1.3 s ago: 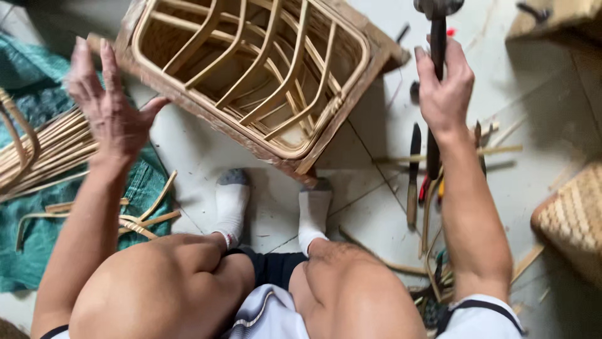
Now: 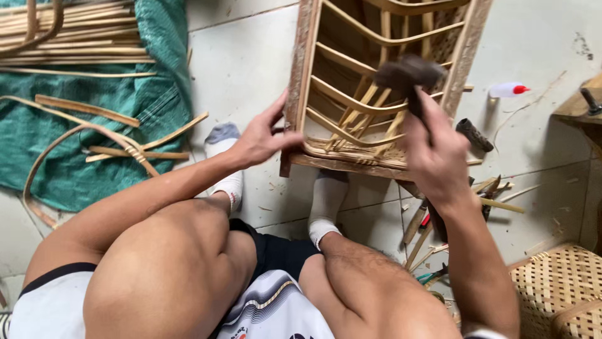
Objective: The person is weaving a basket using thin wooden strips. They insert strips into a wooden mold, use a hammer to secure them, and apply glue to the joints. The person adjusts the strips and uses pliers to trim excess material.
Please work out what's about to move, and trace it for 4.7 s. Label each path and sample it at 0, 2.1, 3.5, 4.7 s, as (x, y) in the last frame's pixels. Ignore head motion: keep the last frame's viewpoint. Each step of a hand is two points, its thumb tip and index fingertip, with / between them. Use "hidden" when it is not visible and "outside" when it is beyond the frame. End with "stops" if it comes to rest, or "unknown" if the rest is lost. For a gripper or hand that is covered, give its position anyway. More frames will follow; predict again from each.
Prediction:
wooden mold with woven basket inside: (386, 71) (381, 65) (368, 98) (368, 84)
hammer: (416, 94) (366, 100) (380, 218) (380, 218)
left hand: (302, 139)/(289, 87) (275, 162)/(271, 103) (307, 149)/(297, 146) (314, 144)/(305, 181)
right hand: (410, 122)/(414, 90) (376, 133)/(377, 94) (416, 246)/(421, 243) (435, 215)/(456, 216)

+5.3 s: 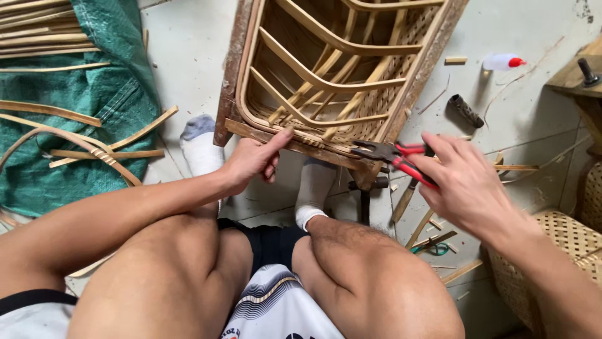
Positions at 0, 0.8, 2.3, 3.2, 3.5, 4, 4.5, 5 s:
wooden mold with woven basket inside: (339, 61) (330, 51) (332, 7) (341, 25) (348, 44) (348, 44) (342, 44) (342, 45)
red-handled pliers: (395, 155) (377, 145) (310, 92) (285, 103) (278, 107) (374, 81) (397, 176) (384, 185)
left hand: (287, 132)/(274, 163) (287, 132)/(275, 163) (286, 117)/(286, 153) (280, 114)/(286, 156) (282, 132)/(287, 163) (264, 162)/(266, 139) (265, 132)/(295, 124) (253, 134)/(281, 124)
right hand: (423, 186)/(413, 158) (404, 152)/(388, 135) (326, 91)/(313, 84) (303, 115)/(310, 110) (310, 128)/(312, 114) (398, 118)/(407, 108) (394, 196)/(425, 179) (385, 198)/(415, 180)

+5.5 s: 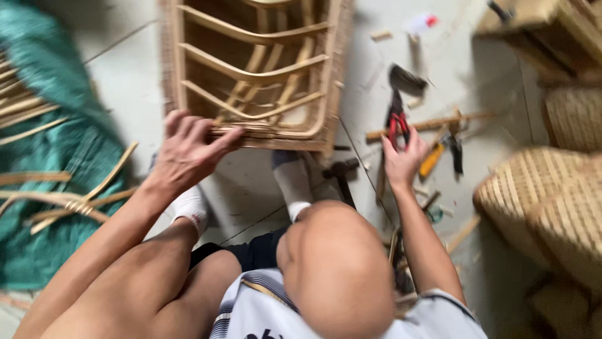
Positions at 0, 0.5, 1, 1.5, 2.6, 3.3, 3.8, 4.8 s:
wooden mold with woven basket inside: (256, 57) (252, 70) (255, 65) (253, 64) (266, 70) (268, 78) (265, 63) (261, 40)
hammer: (343, 184) (332, 187) (328, 165) (273, 159) (307, 161) (329, 180) (358, 161) (338, 157)
red-handled pliers: (396, 118) (387, 133) stops
left hand: (225, 144)/(242, 127) (218, 153)/(238, 133) (196, 153)/(216, 139) (185, 150)/(174, 122) (187, 137)/(169, 111) (191, 136)/(172, 111) (195, 137)/(179, 114) (191, 131)/(162, 92)
right hand: (385, 139)/(412, 126) (300, 233)/(307, 223) (343, 185)/(340, 170) (291, 172)/(281, 154) (322, 178)/(312, 161) (344, 192)/(339, 172) (364, 175)/(363, 160) (355, 159)/(361, 153)

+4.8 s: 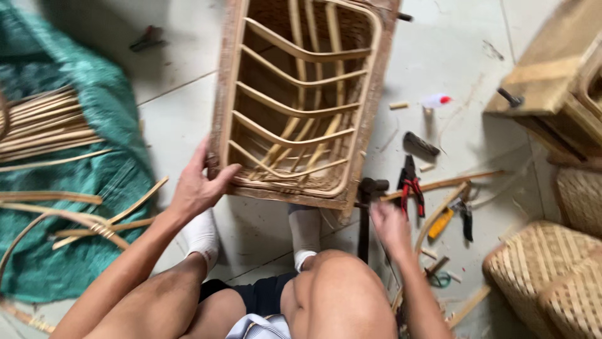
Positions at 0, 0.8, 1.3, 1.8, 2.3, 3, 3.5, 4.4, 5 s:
wooden mold with woven basket inside: (301, 99) (287, 97) stops
glue bottle with red cap: (435, 101) (404, 47) (293, 8) (285, 4) (313, 11) (337, 17) (356, 23) (359, 90) (359, 111)
left hand: (232, 169)/(212, 133) (225, 174)/(201, 138) (219, 170)/(194, 131) (219, 172)/(196, 134) (220, 172)/(197, 132) (220, 170)/(198, 130) (219, 169)/(198, 128) (220, 166)/(202, 129) (222, 168)/(203, 131)
right hand: (374, 206)/(379, 201) (386, 58)/(403, 49) (294, 26)/outside (292, 20)/outside (318, 26)/(322, 5) (340, 35)/(345, 10) (359, 37)/(364, 17) (361, 89)/(358, 100) (363, 108)/(358, 121)

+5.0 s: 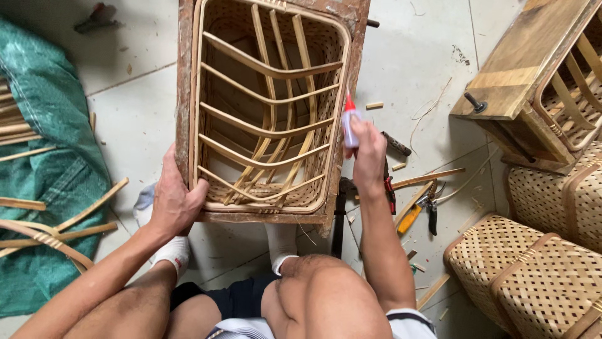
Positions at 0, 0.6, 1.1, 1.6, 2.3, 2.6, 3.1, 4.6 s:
wooden mold with woven basket inside: (270, 104) (272, 116) (270, 124) (272, 131) (269, 133) (271, 133) (270, 133) (262, 118)
glue bottle with red cap: (351, 124) (345, 174) (342, 204) (344, 193) (337, 231) (346, 223) (339, 227) (261, 216)
left hand: (200, 179)/(176, 137) (210, 187)/(188, 154) (238, 228)/(233, 194) (245, 215)/(232, 186) (207, 196)/(167, 153) (209, 200)/(179, 155) (209, 201)/(181, 155) (190, 203)/(176, 157)
right hand: (355, 122)/(348, 132) (350, 170)/(344, 178) (345, 203)/(340, 208) (351, 192)/(346, 198) (335, 240)/(336, 230) (340, 230)/(351, 210) (336, 234)/(343, 216) (263, 225)/(264, 208)

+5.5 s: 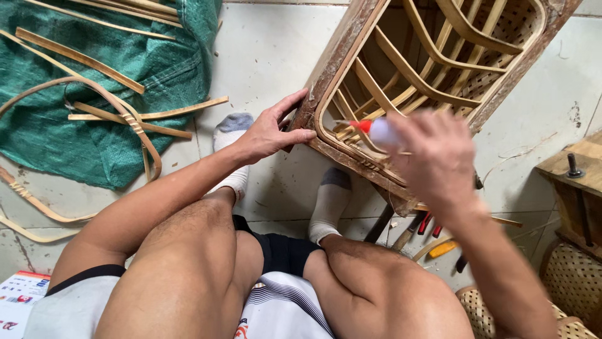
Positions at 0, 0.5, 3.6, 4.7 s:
wooden mold with woven basket inside: (428, 80) (433, 75) (433, 67) (440, 69)
glue bottle with red cap: (380, 130) (362, 75) hidden outside
left hand: (311, 134)/(307, 90) (310, 125)/(306, 91) (315, 134)/(315, 94) (320, 135)/(319, 92)
right hand: (388, 142)/(394, 118) (371, 75)/(362, 53) unknown

